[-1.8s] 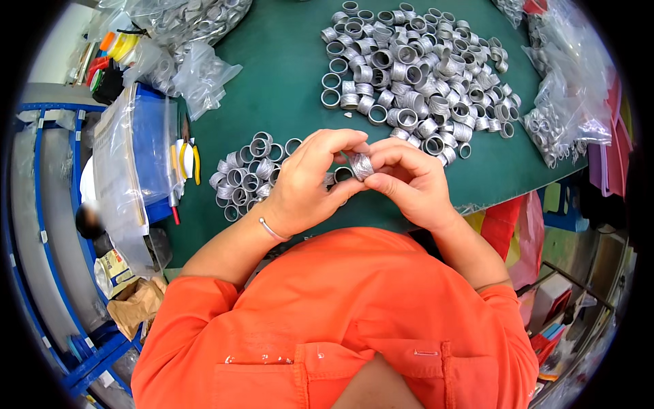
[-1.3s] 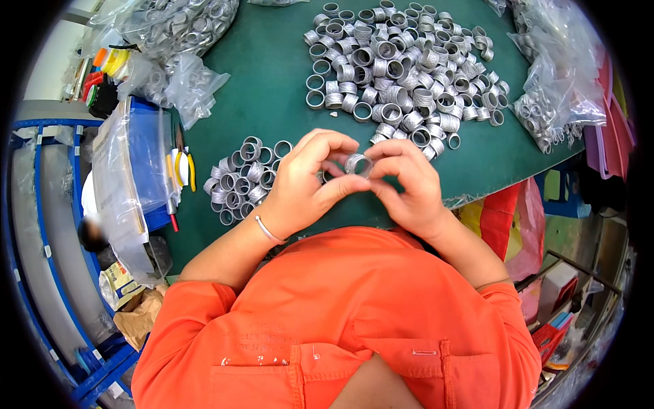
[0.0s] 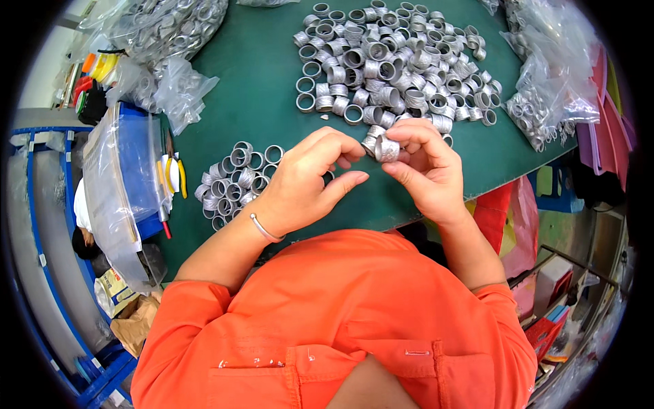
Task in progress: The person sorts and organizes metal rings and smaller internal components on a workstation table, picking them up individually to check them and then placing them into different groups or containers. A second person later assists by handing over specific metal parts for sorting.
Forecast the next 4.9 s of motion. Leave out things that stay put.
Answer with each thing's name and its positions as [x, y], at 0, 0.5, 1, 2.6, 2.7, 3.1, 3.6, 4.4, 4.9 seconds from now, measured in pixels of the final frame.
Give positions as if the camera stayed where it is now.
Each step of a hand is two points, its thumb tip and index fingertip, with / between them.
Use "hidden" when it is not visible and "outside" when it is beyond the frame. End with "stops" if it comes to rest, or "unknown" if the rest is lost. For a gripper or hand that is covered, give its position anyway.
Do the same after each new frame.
silver metal ring: [386, 149] [527, 205] hidden hidden hidden hidden hidden hidden hidden
silver metal ring: hidden hidden hidden hidden hidden hidden [401, 124] outside hidden
left hand: [360, 178]/[358, 154] [350, 169]/[351, 149] [355, 180]/[359, 160] [369, 159]/[373, 128] [368, 158]/[372, 128] [381, 156]/[385, 132] [401, 139]/[393, 109] outside [361, 104]/[365, 95]
right hand: [388, 165]/[388, 135] [520, 202]/[528, 200] [446, 154]/[453, 151] [448, 127]/[442, 117] [443, 129]/[439, 119] [441, 136]/[434, 129] [414, 126]/[418, 116] [445, 134]/[451, 125] [434, 79]/[436, 73]

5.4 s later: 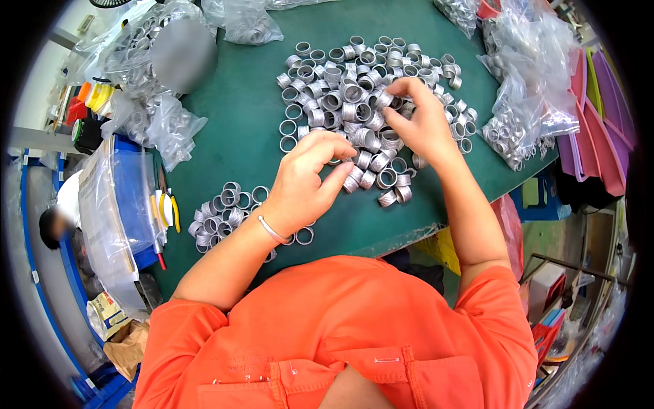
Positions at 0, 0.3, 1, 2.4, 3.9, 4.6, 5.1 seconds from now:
silver metal ring: [384, 100] [374, 145] hidden hidden hidden hidden hidden
silver metal ring: [387, 198] [387, 198] [387, 198] [260, 183] [265, 181] stops
silver metal ring: [404, 193] [404, 193] [404, 190] [384, 208] hidden hidden hidden
silver metal ring: [386, 178] [386, 178] [386, 178] [386, 178] [384, 181] [358, 214] [353, 203]
left hand: [346, 166]/[350, 156] [357, 179]/[354, 139] [298, 192]/[294, 182] [262, 184]/[257, 176] [330, 204]/[331, 199] [364, 229]/[369, 196] [351, 217]/[353, 185]
right hand: [389, 110]/[393, 91] [394, 137]/[383, 127] [409, 194]/[416, 183] [390, 204]/[384, 197] [394, 192]/[392, 185] [388, 201]/[383, 191] [391, 193]/[392, 186]

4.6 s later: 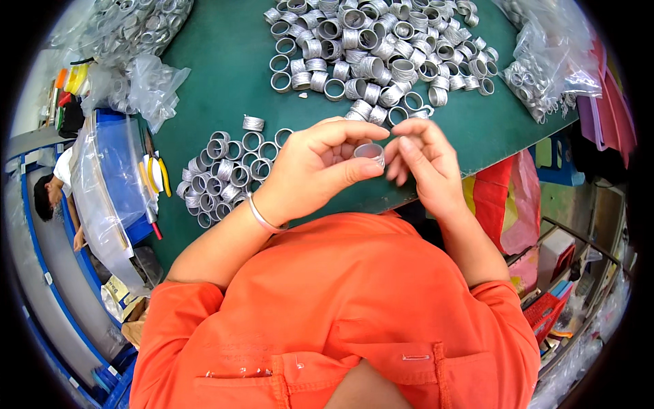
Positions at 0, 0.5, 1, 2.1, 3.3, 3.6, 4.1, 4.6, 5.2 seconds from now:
silver metal ring: [369, 156] [362, 142] [238, 144] hidden hidden hidden hidden hidden hidden
silver metal ring: [398, 117] [398, 117] [383, 150] hidden hidden hidden hidden hidden hidden
silver metal ring: [377, 116] [377, 116] [377, 116] [382, 123] hidden hidden hidden [247, 116] [247, 116]
silver metal ring: [361, 109] [361, 109] [361, 109] [361, 109] [364, 119] [376, 130] [396, 143] [432, 150] hidden
left hand: [376, 175]/[382, 135] [360, 160]/[361, 121] [243, 147]/[242, 134] [271, 167]/[270, 145] [290, 137]/[291, 121] [287, 138]/[280, 130] [303, 140]/[297, 127] [347, 170]/[348, 146] [339, 167]/[340, 151]
right hand: [403, 143]/[397, 131] [405, 135]/[407, 126] [390, 167]/[402, 134] [394, 123]/[392, 112] [372, 133]/[376, 128] [382, 148]/[391, 119] [396, 161]/[415, 111] [435, 159]/[449, 132] [432, 133]/[441, 115]

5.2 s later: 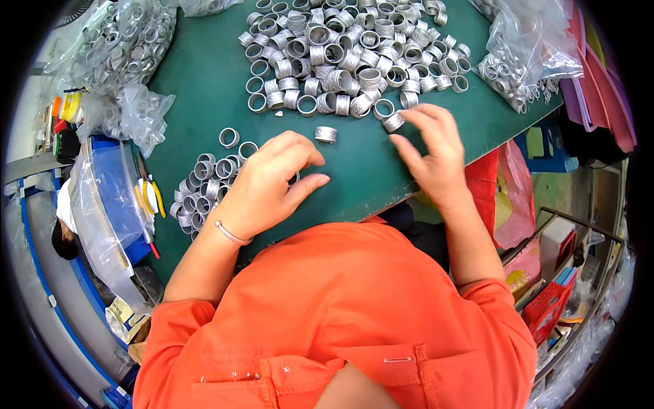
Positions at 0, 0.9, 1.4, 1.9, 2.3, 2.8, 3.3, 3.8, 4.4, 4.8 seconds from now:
silver metal ring: [326, 134] [326, 134] [325, 134] [339, 159] [421, 161] hidden hidden hidden hidden hidden
silver metal ring: [393, 122] [360, 169] [227, 153] [227, 158] stops
silver metal ring: [383, 108] [383, 108] [383, 108] [383, 108] [383, 108] [383, 108] [376, 140] [323, 174] [313, 177] [307, 180]
silver metal ring: hidden hidden hidden hidden [359, 107] [359, 107] [359, 107] [359, 106] [373, 131] [352, 152]
left hand: [316, 179]/[314, 164] [348, 183]/[351, 154] [228, 157]/[225, 142] [265, 157]/[259, 143] [332, 185]/[335, 153] [331, 179]/[335, 158] [329, 181]/[336, 154] [318, 183]/[326, 166] [310, 192]/[306, 180] [318, 198]/[324, 177]
right hand: [407, 137]/[413, 119] [375, 156]/[360, 147] [340, 140]/[340, 126] [347, 156]/[339, 174] [428, 160]/[421, 166] [432, 140]/[433, 129] [381, 154]/[394, 133] [371, 125]/[360, 111] [376, 127]/[369, 129] [351, 152]/[352, 145]

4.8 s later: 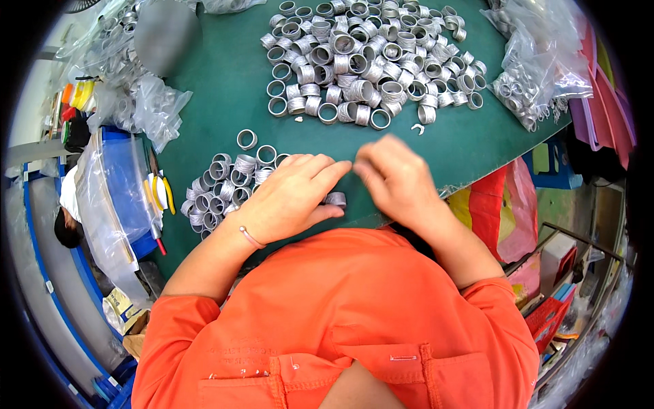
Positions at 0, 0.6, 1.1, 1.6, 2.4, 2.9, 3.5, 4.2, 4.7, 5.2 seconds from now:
silver metal ring: [369, 162] [335, 193] stops
silver metal ring: [380, 119] [385, 150] [503, 167] hidden hidden hidden hidden hidden hidden hidden
silver metal ring: hidden [391, 92] [391, 92] [391, 92] [389, 137] [293, 151] [292, 153] hidden hidden hidden
silver metal ring: hidden [388, 110] [388, 110] [388, 110] [397, 145] [403, 165] [391, 165] [513, 184] hidden hidden
silver metal ring: hidden hidden hidden hidden hidden [362, 115] [362, 115] [362, 115] [358, 113] [350, 136]
left hand: [332, 205]/[340, 184] [329, 199]/[336, 178] [331, 196]/[334, 177] [337, 197]/[341, 180] [357, 182]/[361, 145] [286, 154]/[300, 140] [289, 150]/[291, 141] [319, 163]/[318, 147] [332, 171]/[333, 154] [344, 151]/[330, 111]
right hand: [368, 162]/[370, 155] [384, 165]/[403, 135] [495, 176]/[502, 161] [408, 113]/[412, 98] [402, 146]/[397, 113] [402, 167]/[412, 154] [397, 179]/[406, 163] [512, 193]/[515, 179] [371, 111]/[379, 105] [363, 148]/[361, 140]

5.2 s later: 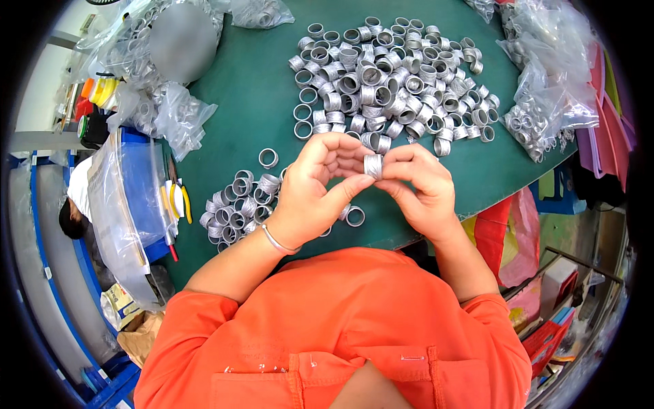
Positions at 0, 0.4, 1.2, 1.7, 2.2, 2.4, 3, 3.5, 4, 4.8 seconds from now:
silver metal ring: [373, 167] [372, 171] [268, 159] [282, 162] [282, 159] [278, 158] hidden hidden hidden hidden
silver metal ring: [383, 144] [383, 144] [384, 148] [388, 169] [394, 179] [487, 186] hidden hidden hidden hidden
silver metal ring: [370, 140] [370, 140] [370, 140] [370, 140] [370, 140] [370, 140] [370, 140] [370, 140] [370, 140] [371, 160]
silver metal ring: hidden hidden hidden hidden hidden hidden [395, 105] [390, 101] [486, 156] hidden
silver metal ring: hidden hidden [321, 131] [321, 131] [321, 131] [321, 131] [321, 131] [312, 147] [311, 147] [306, 163]
left hand: [367, 180]/[356, 141] [363, 189]/[355, 142] [276, 161]/[280, 145] [286, 168]/[289, 154] [288, 166]/[290, 149] [285, 163]/[285, 145] [320, 153]/[319, 118] [313, 161]/[310, 135] [307, 155]/[304, 137] [296, 160]/[301, 147]
right hand: [383, 178]/[382, 170] [381, 183]/[398, 150] [383, 160]/[387, 138] [400, 167]/[394, 162] [404, 189]/[412, 162] [481, 196]/[490, 178] [403, 118]/[405, 93] [395, 118]/[408, 92] [483, 164]/[491, 145] [380, 154]/[369, 144]

